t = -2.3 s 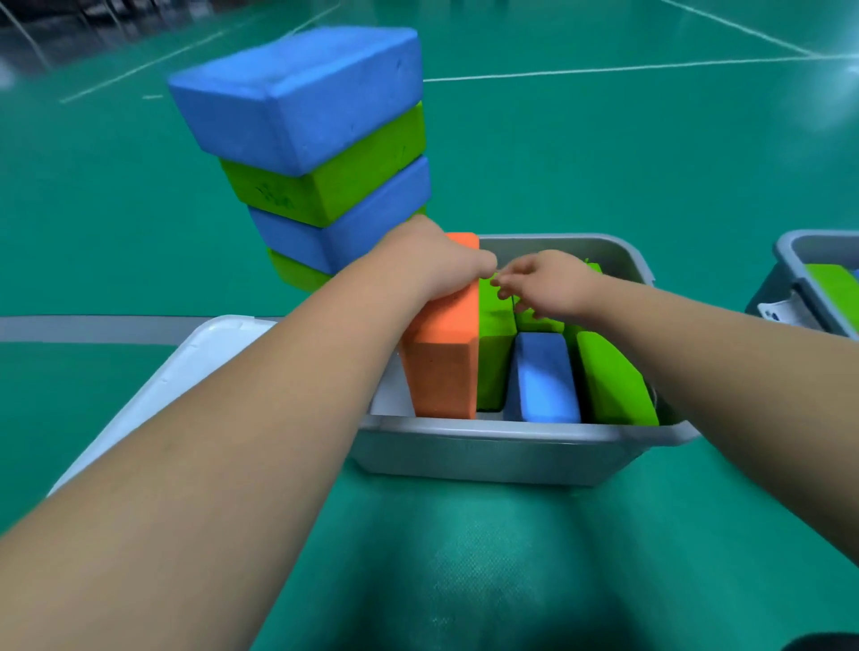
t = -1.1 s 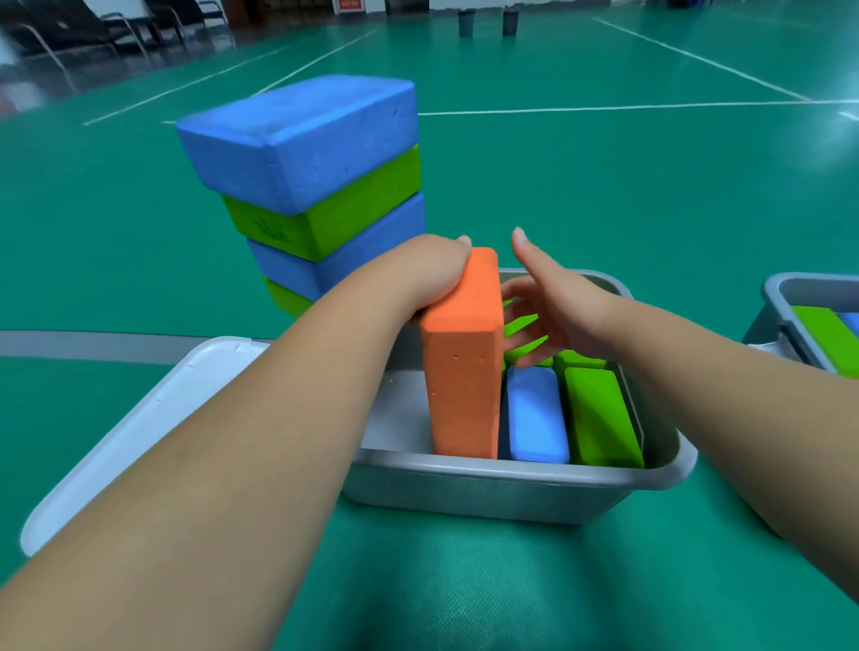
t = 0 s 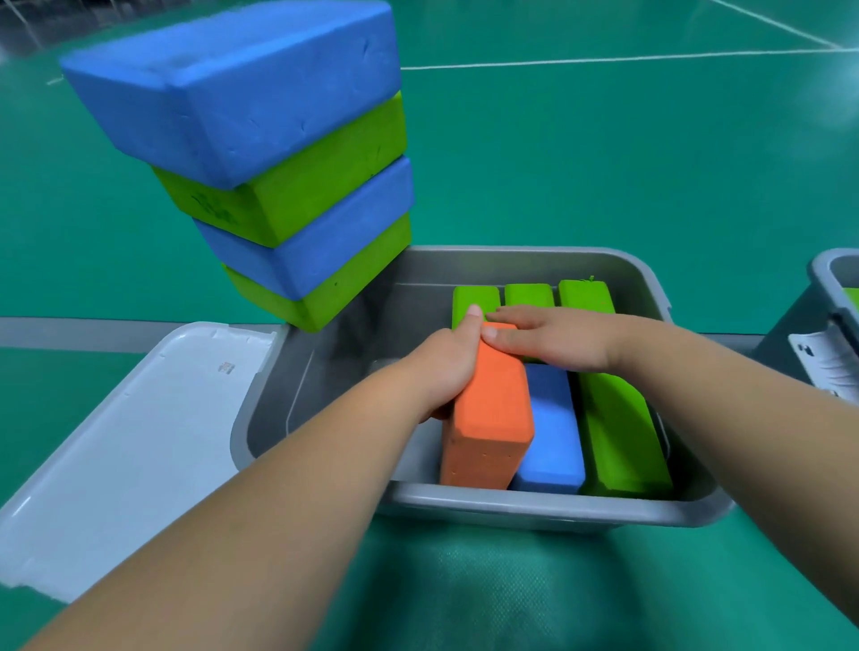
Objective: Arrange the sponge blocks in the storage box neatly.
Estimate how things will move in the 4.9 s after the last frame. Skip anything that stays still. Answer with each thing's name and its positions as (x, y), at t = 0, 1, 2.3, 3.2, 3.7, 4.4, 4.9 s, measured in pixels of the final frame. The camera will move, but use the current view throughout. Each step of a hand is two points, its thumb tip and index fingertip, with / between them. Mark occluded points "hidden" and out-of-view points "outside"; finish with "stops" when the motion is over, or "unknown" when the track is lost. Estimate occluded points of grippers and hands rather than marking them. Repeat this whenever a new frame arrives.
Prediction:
orange sponge block: (490, 407) (484, 425) stops
blue sponge block: (242, 87) (242, 87) (242, 87) (242, 87) (193, 61) outside (646, 168)
green sponge block: (289, 188) (289, 188) (289, 188) (289, 188) (278, 211) (453, 198) (592, 306)
left hand: (480, 300)/(484, 355) (490, 372)/(484, 359) (365, 278)/(386, 293) (145, 176)/(146, 138) (159, 173)/(120, 133) (375, 183)/(336, 149) (543, 302)/(519, 270)
right hand: (479, 336)/(480, 323) (483, 425)/(485, 321) (452, 243)/(457, 231) (215, 193)/(225, 15) (177, 185)/(209, 19) (440, 48)/outside (670, 230)/(710, 199)

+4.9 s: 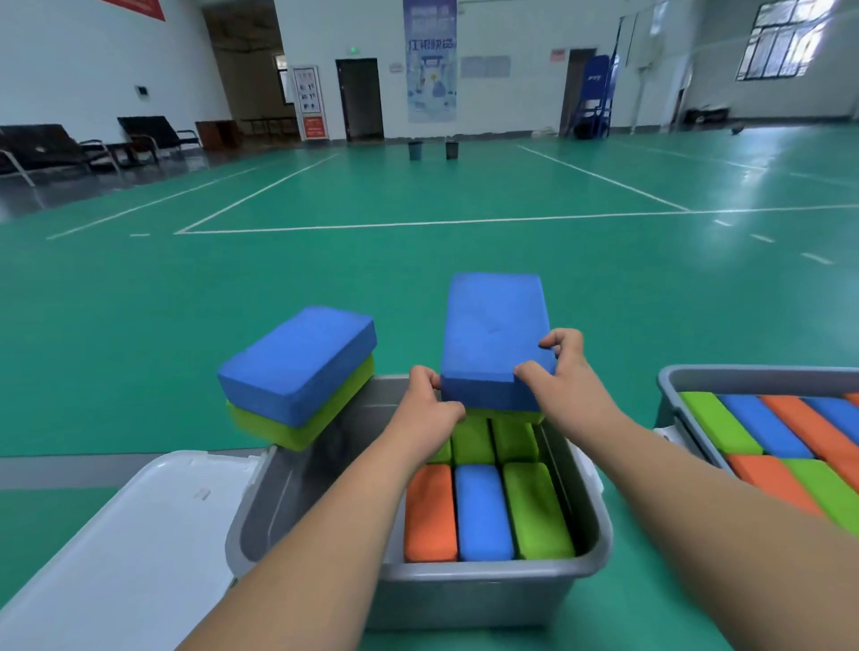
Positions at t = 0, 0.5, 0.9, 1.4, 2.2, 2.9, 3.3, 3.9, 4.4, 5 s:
blue sponge block: (497, 337) (502, 375) (499, 371) (509, 370) stops
green sponge block: (503, 415) (498, 453) (490, 453) hidden hidden hidden hidden hidden hidden hidden
blue sponge block: (298, 360) (298, 360) (298, 360) (310, 350) (349, 441) (383, 511) (383, 515) (376, 514) stops
green sponge block: (303, 416) (303, 416) (303, 416) (303, 416) (303, 416) (303, 416) (303, 416) (302, 380) (309, 384) (314, 381)
left hand: (458, 415)/(442, 394) (459, 442)/(457, 434) (393, 392)/(412, 384) (304, 415)/(291, 362) (375, 352)/(333, 371) (409, 475)/(352, 468) (412, 507)/(348, 468) (344, 397)/(341, 379) (294, 457)/(291, 396) (299, 454)/(299, 386)
right hand: (522, 368)/(542, 349) (509, 391)/(526, 387) (481, 378)/(497, 362) (379, 406)/(381, 403) (382, 394)/(386, 393) (419, 405)/(422, 404) (438, 402)/(437, 392) (406, 403)/(408, 398) (397, 419)/(400, 413) (397, 418)/(403, 415)

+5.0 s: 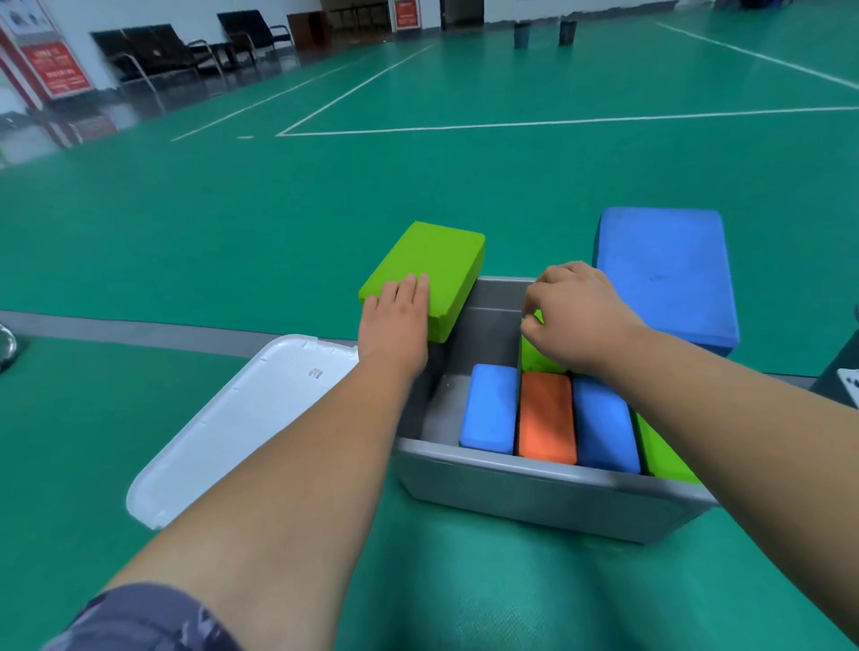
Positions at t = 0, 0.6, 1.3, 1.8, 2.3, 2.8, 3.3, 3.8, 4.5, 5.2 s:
blue sponge block: (667, 275) (667, 275) (667, 275) (667, 275) (667, 275) (667, 275) (667, 275) (658, 276) (544, 255) (444, 380)
green sponge block: (427, 275) (477, 251) (512, 296) (514, 291) (504, 325) (492, 329) (494, 337) stops
left hand: (413, 344)/(416, 276) (509, 235)/(452, 226) (517, 268)/(514, 278) (493, 258)/(497, 298) (496, 316)/(487, 355) (479, 332)/(474, 369) (487, 362)/(486, 382) (549, 304)/(547, 328) (509, 304)/(504, 295) (468, 349)/(449, 378)
right hand: (527, 315)/(530, 314) (547, 295)/(550, 263) (540, 309)/(555, 307) (526, 286)/(523, 271) (526, 360)/(511, 324) (522, 378)/(496, 331) (525, 374)/(522, 373) (603, 284)/(604, 281) (580, 265)/(596, 221) (454, 283)/(480, 330)

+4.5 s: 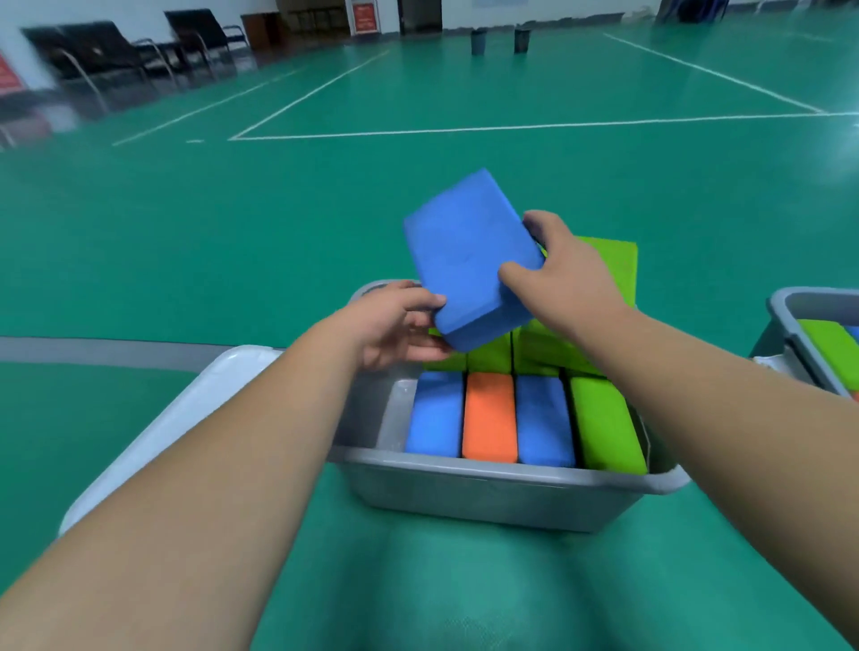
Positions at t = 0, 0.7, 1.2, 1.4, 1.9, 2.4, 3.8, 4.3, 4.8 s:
blue sponge block: (472, 259) (388, 384) (387, 410) (393, 409) (386, 407) stops
green sponge block: (601, 285) (601, 285) (601, 285) (601, 285) (601, 285) (576, 298) (408, 289) (397, 298) (407, 331)
left hand: (445, 308)/(443, 299) (403, 354)/(392, 383) (390, 404)/(356, 431) (394, 405)/(363, 407) (418, 376)/(405, 352) (537, 367)/(531, 343) (384, 283)/(388, 330) (383, 279)/(373, 310) (401, 344)/(401, 315)
right hand: (507, 268)/(522, 226) (392, 289)/(420, 335) (402, 371)/(398, 368) (402, 376)/(400, 377) (498, 339)/(502, 320) (575, 336)/(613, 311) (406, 277)/(415, 256) (404, 274)/(410, 268) (414, 338)/(413, 322)

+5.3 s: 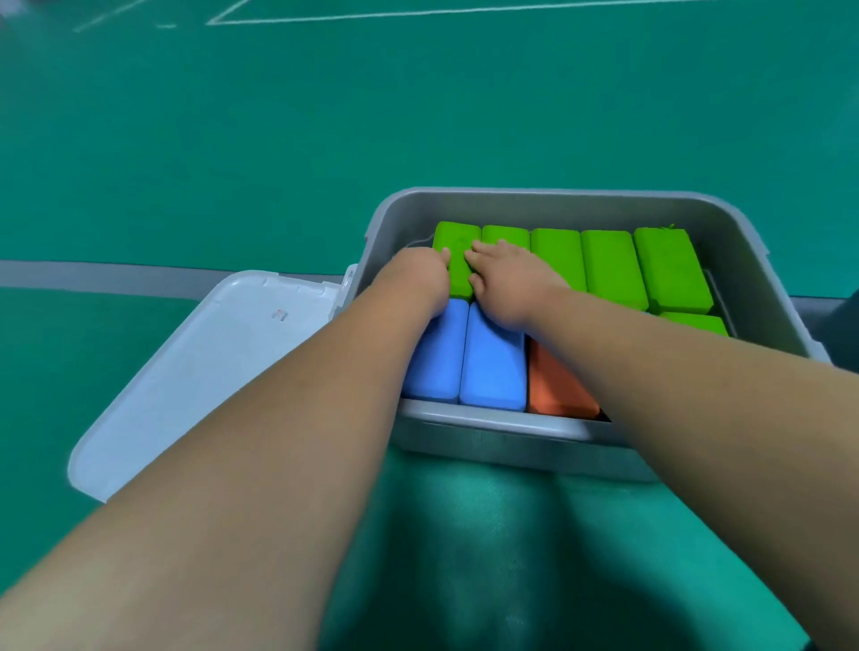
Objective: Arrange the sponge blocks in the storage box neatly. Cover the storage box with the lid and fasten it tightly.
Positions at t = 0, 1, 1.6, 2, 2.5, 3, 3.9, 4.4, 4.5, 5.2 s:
green sponge block: (456, 255) (276, 356) (276, 356) (276, 356) (276, 356) (276, 356) (276, 356) hidden hidden hidden
white plastic box lid: (208, 376) (208, 376) (207, 403) (176, 383) (183, 111) outside (634, 404) (602, 360) (599, 355) (610, 376)
left hand: (438, 277)/(441, 255) (247, 447)/(258, 436) (251, 530)/(235, 522) (209, 471)/(203, 464) outside unknown
right hand: (473, 279)/(472, 257) (260, 411)/(260, 394) (267, 455)/(269, 438) (248, 451)/(246, 423) (172, 231)/(164, 127) outside (529, 336)/(529, 279) (512, 289)/(540, 260) (512, 289)/(544, 267) (506, 349)/(532, 302)

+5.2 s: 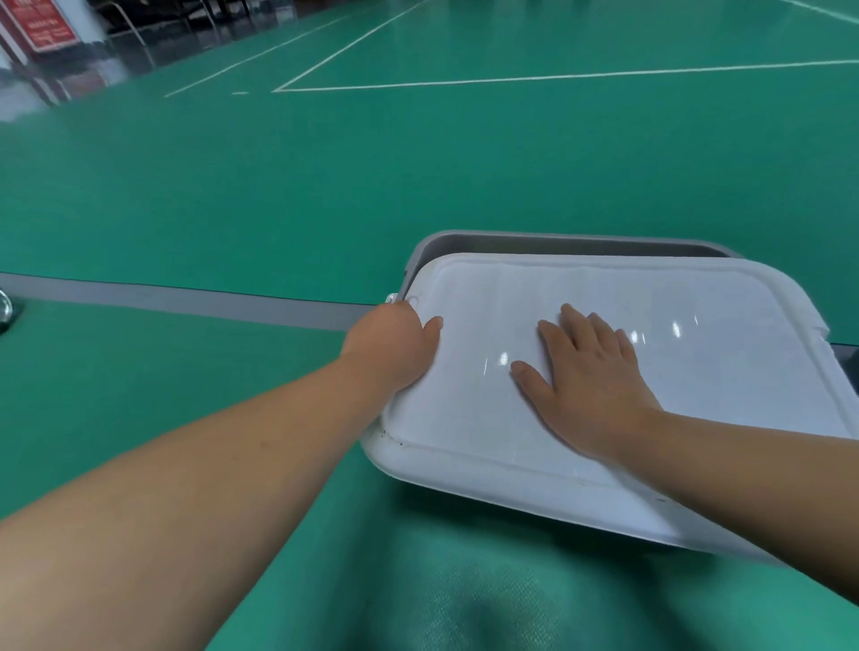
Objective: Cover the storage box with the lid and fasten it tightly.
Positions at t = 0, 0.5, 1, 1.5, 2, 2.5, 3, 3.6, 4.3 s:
white plastic box lid: (611, 389) (598, 378) (583, 332) (578, 332) (555, 323) stops
left hand: (430, 314)/(401, 322) (399, 299)/(391, 311) (407, 282)/(401, 278) (409, 281)/(381, 290) (445, 280)/(422, 274) (718, 359)/(693, 312) (716, 356)/(695, 312) (680, 386)/(688, 335) outside
right hand: (522, 364)/(547, 328) (503, 352)/(525, 317) (505, 316)/(519, 283) (503, 317)/(517, 282) (579, 308)/(604, 302) (768, 316)/(781, 340) (785, 318)/(783, 330) (769, 363)/(794, 321) outside

